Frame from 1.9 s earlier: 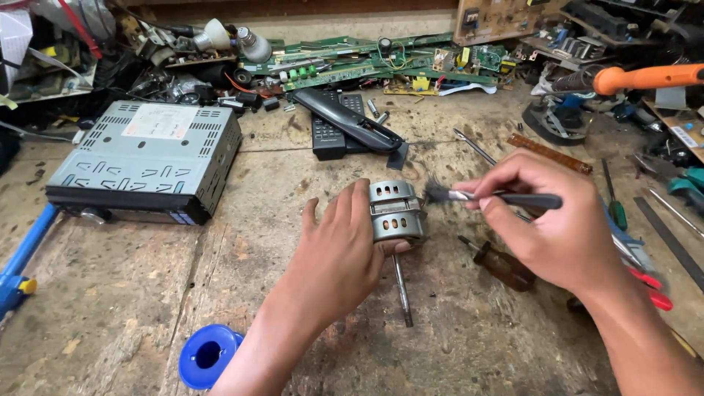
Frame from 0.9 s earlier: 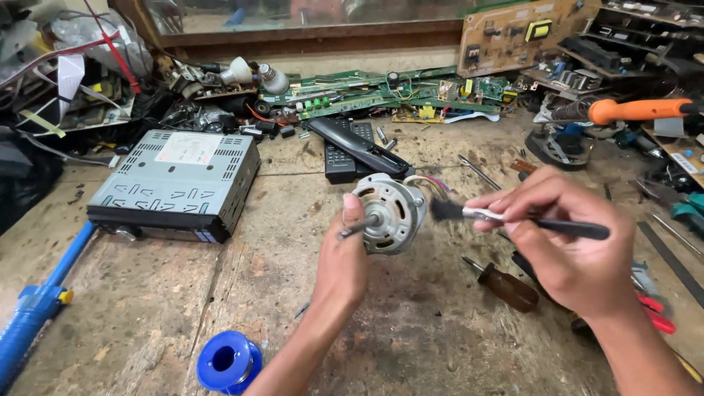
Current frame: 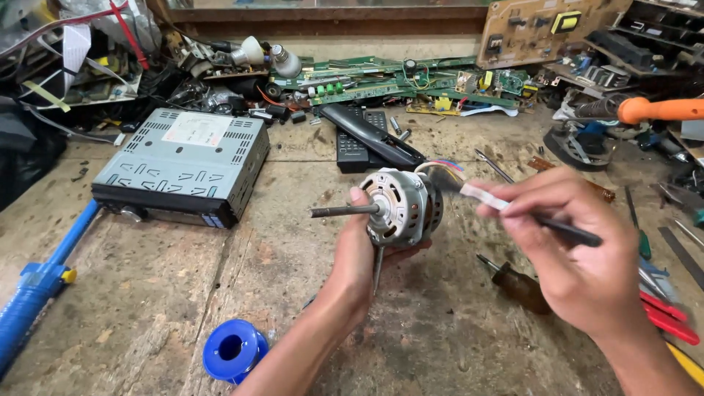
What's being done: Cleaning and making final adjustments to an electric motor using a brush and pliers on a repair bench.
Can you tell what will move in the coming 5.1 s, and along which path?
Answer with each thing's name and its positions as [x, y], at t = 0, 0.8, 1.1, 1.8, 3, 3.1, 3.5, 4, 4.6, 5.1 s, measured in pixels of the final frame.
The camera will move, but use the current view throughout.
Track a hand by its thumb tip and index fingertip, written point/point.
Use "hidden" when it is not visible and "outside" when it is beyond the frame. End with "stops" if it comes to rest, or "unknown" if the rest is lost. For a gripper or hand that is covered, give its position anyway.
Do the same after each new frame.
silver electric motor: [400, 208] [403, 205] [393, 200] [395, 203] [371, 197] [373, 196] [365, 195] [366, 194] [366, 188] [430, 232]
small black-handled brush: [513, 209] [536, 195] [523, 208] [484, 253] hidden hidden hidden hidden [580, 303] hidden
left hand: [355, 188]/[408, 194] [358, 184]/[405, 188] [351, 179]/[399, 184] [383, 192]/[361, 191] [405, 201]/[334, 187] [407, 202]/[335, 186] [398, 198]/[329, 183] [397, 195]/[331, 178] [395, 198]/[333, 162] [400, 220]/[409, 196]
right hand: [513, 215]/[508, 217] [541, 197]/[531, 202] [532, 210]/[532, 210] [477, 244]/[460, 236] [464, 226]/[469, 242] [462, 222]/[472, 244] [462, 235]/[471, 237] [462, 230]/[454, 243] [452, 229]/[456, 255] [480, 225]/[473, 213]

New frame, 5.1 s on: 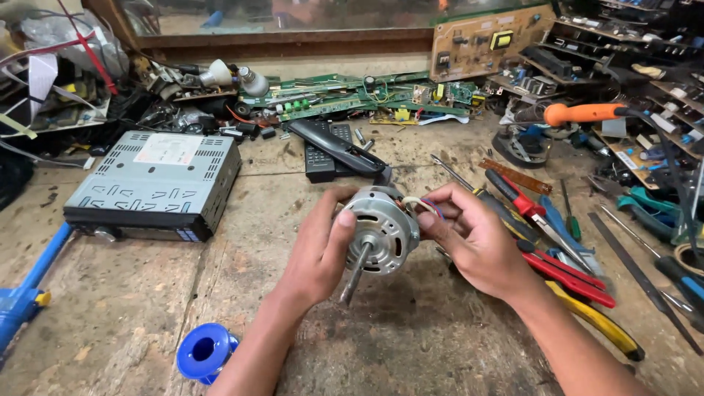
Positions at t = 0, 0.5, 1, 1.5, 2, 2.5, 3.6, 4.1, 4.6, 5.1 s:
silver electric motor: [380, 228] [362, 239] [376, 258] [371, 255] [375, 257] [372, 249] [368, 245] [372, 246] [378, 249] [378, 248]
yellow and black cutting pliers: [572, 304] [572, 304] [572, 304] [572, 304] [572, 304] [572, 304] [572, 304] [572, 304] [572, 304] [548, 278]
left hand: [348, 216]/[363, 198] [302, 180]/[289, 156] [392, 272]/[401, 245] [402, 250]/[408, 240] [409, 259]/[407, 248] [413, 277]/[416, 248] [406, 244]/[401, 241] [408, 238]/[408, 240] [410, 238]/[417, 227] [419, 240]/[417, 232]
right hand: [421, 219]/[418, 209] [407, 230]/[405, 243] [415, 256]/[409, 268] [411, 254]/[407, 240] [420, 239]/[423, 237] [419, 226]/[428, 244] [405, 242]/[404, 233] [437, 213]/[431, 221] [528, 250]/[534, 254] [547, 314]/[571, 314]

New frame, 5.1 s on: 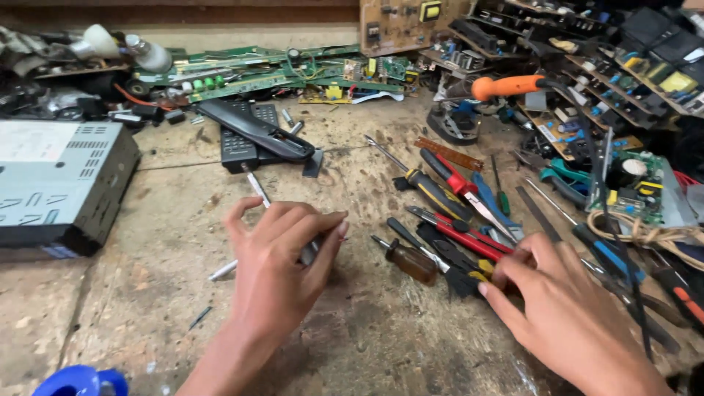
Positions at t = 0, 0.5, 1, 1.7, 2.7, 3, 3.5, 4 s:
silver electric motor: [301, 246] [293, 250] [292, 254] [293, 252] [300, 249] [303, 252] [291, 254] [288, 251]
yellow and black cutting pliers: [480, 270] [437, 197] [338, 246] [359, 239] [347, 246] [355, 245] [345, 233] [344, 210]
left hand: [348, 233]/[345, 223] [341, 239]/[333, 233] [331, 233]/[329, 231] [331, 233]/[329, 230] [338, 234]/[330, 227] [334, 237]/[332, 229] [334, 242]/[332, 226] [328, 239]/[334, 225]
right hand: [484, 293]/[506, 290] [523, 188]/[488, 158] [407, 251]/[433, 243] [417, 250]/[425, 231] [417, 244]/[399, 215] [409, 242]/[398, 217] [396, 211]/[406, 196] [401, 204]/[402, 183]

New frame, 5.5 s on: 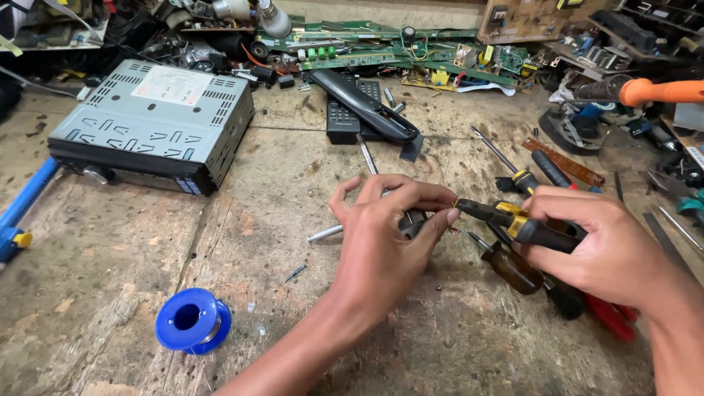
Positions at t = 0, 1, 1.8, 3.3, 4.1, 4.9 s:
left hand: [454, 220]/[453, 196] [455, 220]/[452, 196] [455, 219]/[450, 196] [457, 223]/[452, 211] [454, 224]/[442, 221] [454, 226]/[442, 223]
right hand: [523, 245]/[536, 244] [532, 244]/[534, 241] [531, 245]/[537, 241] [520, 251]/[506, 208] [522, 244]/[561, 246] [533, 245]/[556, 242]

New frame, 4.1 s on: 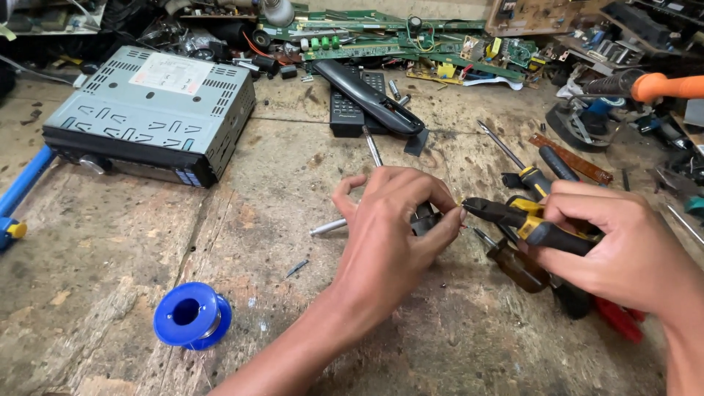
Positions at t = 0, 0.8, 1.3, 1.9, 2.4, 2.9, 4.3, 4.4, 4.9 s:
silver electric motor: [418, 218] [418, 218] [420, 221] [420, 219] [418, 220] [418, 219] [407, 211] [406, 211] [403, 205]
yellow and black cutting pliers: [528, 221] [527, 221] [533, 227] [524, 222] [530, 221] [531, 210] [511, 215] [514, 217] [527, 224]
left hand: [462, 219]/[451, 216] [462, 221]/[451, 218] [466, 221]/[453, 221] [462, 223]/[452, 219] [466, 215]/[462, 208] [455, 214]/[453, 220] [461, 217]/[460, 222] stops
right hand: [531, 241]/[571, 243] [542, 242]/[566, 239] [541, 243]/[578, 248] [535, 241]/[559, 247] [544, 246]/[573, 245] [538, 224]/[570, 238] [501, 236]/[530, 225] [514, 226]/[533, 221] [489, 225]/[485, 214]

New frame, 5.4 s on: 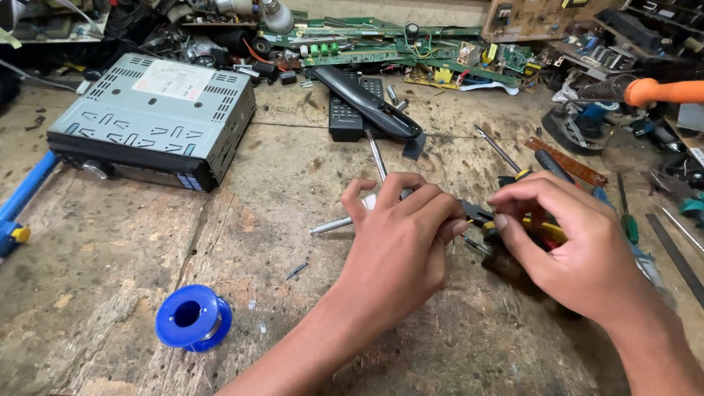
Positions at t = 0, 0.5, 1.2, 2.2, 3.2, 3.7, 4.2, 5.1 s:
right hand: [501, 216]/[495, 205] [485, 224]/[483, 215] [501, 214]/[486, 198] [482, 222]/[484, 224] [482, 227]/[484, 216] [489, 211]/[499, 244] [487, 225]/[487, 218] [492, 217]/[486, 224]

